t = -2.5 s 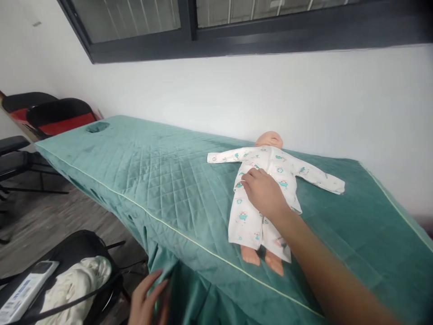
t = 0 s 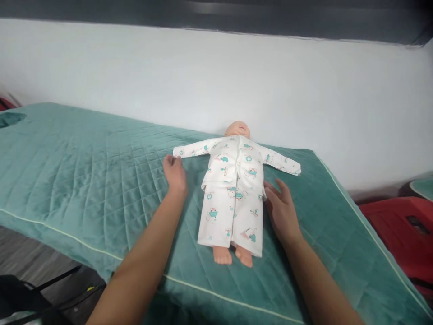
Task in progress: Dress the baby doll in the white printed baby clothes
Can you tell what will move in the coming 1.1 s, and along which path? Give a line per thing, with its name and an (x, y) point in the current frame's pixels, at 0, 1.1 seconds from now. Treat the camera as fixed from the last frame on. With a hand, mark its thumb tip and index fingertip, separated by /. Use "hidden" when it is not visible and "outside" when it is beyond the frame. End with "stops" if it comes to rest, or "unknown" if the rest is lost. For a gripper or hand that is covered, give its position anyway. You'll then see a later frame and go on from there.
white printed baby pants: (232, 218) (230, 206)
right hand: (267, 188)/(273, 179) (251, 263)/(252, 252)

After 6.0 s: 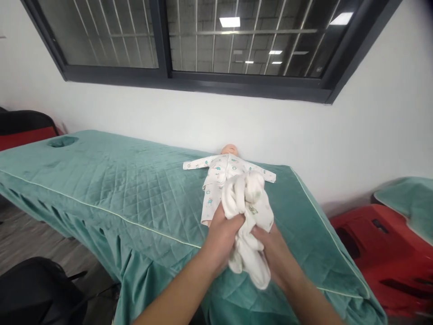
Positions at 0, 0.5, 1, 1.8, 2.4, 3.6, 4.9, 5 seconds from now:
crumpled cream baby clothes: (248, 221) (284, 223) (295, 219) stops
right hand: (246, 226)/(250, 202) (290, 215)/(291, 205) (259, 192)/(262, 180) (231, 156)/(229, 154) (230, 156)/(227, 155) (231, 154)/(231, 151) (228, 157)/(230, 164) (229, 156)/(230, 163)

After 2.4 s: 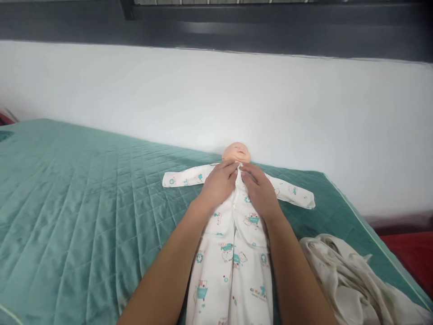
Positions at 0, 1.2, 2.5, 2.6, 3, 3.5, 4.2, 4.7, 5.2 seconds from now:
white printed baby shirt: (236, 200) (233, 201) (233, 206) (233, 206) (234, 206) (239, 210) (197, 191) (198, 193) (197, 195)
left hand: (235, 171)/(242, 165) (239, 183)/(244, 185) (241, 186)/(243, 185) (241, 189)/(244, 185) (245, 184)/(241, 184) (240, 206)/(236, 210) (187, 172)/(186, 172) (193, 175)/(196, 170) (192, 175)/(192, 172)
right hand: (244, 174)/(238, 170) (246, 171)/(245, 161) (241, 178)/(245, 191) (243, 177)/(246, 189) (245, 178)/(244, 188) (258, 172)/(250, 167) (283, 176)/(282, 171) (277, 189)/(268, 178) (214, 180)/(217, 173)

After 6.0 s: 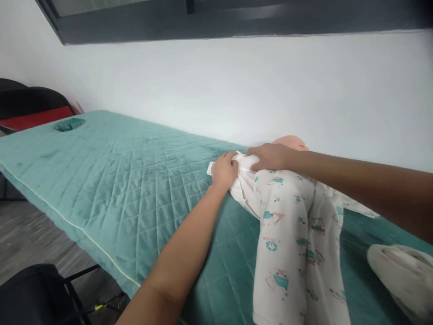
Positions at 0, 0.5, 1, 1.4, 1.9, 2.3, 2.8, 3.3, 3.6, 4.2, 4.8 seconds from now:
white printed baby shirt: (244, 186) (247, 189) (246, 189) (247, 189) (331, 213) (333, 215) (331, 209) (324, 205) (322, 202) (335, 209) (362, 211)
white printed baby pants: (298, 248) (298, 248) (298, 248) (298, 248) (298, 248) (298, 248) (298, 248) (298, 248) (298, 248) (298, 248) (286, 235)
baby doll: (291, 194) (301, 192) (294, 192) (287, 194) (285, 195) (275, 182) (269, 177) (270, 189) (269, 190) (288, 189) (288, 189)
left hand: (233, 162)/(237, 156) (226, 168)/(232, 161) (233, 171)/(237, 155) (238, 171)/(243, 153) (338, 178)/(335, 177) (330, 189)/(329, 180) (324, 187)/(323, 182) (308, 173)/(313, 170) (304, 170)/(310, 167) (288, 163)/(278, 163) (258, 157)/(255, 160)
right hand: (253, 167)/(246, 159) (264, 159)/(256, 152) (277, 160)/(271, 157) (321, 189)/(313, 174) (324, 185)/(323, 171) (332, 186)/(330, 173) (341, 187)/(340, 173) (350, 189)/(346, 176) (346, 187)/(347, 178) (350, 182)/(341, 175) (313, 179)/(306, 168)

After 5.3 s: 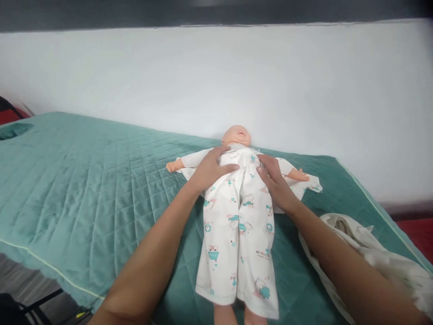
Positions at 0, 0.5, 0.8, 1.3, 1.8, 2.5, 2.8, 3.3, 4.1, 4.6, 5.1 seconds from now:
white printed baby pants: (239, 227) (239, 238) (238, 242) (238, 249) (242, 258) (242, 246) (243, 243) (242, 253) (238, 271) (242, 297) outside
left hand: (238, 166)/(232, 149) (240, 170)/(245, 170) (241, 174)/(250, 172) (230, 190)/(234, 187) (224, 201)/(221, 196) (226, 180)/(221, 180) (227, 181)/(221, 184) (220, 222)/(217, 227) (212, 244)/(213, 244) (221, 252)/(225, 238) outside/(238, 318)
right hand: (259, 169)/(254, 157) (244, 185)/(249, 160) (245, 184)/(248, 179) (246, 191)/(256, 194) (255, 203)/(262, 204) (262, 206)/(262, 205) (258, 208)/(264, 206) (257, 206)/(265, 210) (253, 246)/(252, 232) outside/(250, 279) outside/(253, 316)

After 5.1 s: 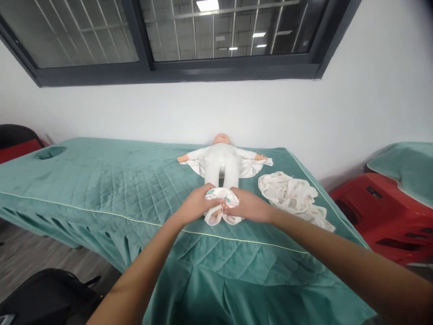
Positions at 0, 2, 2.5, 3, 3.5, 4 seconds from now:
white printed baby pants: (222, 202) (251, 162) (225, 149) (189, 215) (188, 218) (191, 191)
left hand: (223, 202)/(219, 198) (216, 115)/(197, 125) (238, 156)/(222, 138) (183, 190)/(182, 186) (180, 187)/(179, 186) (188, 173)/(181, 166)
right hand: (225, 212)/(226, 202) (281, 93)/(277, 116) (221, 117)/(224, 114) outside/(267, 317) (248, 235)/(251, 241) (260, 207)/(263, 209)

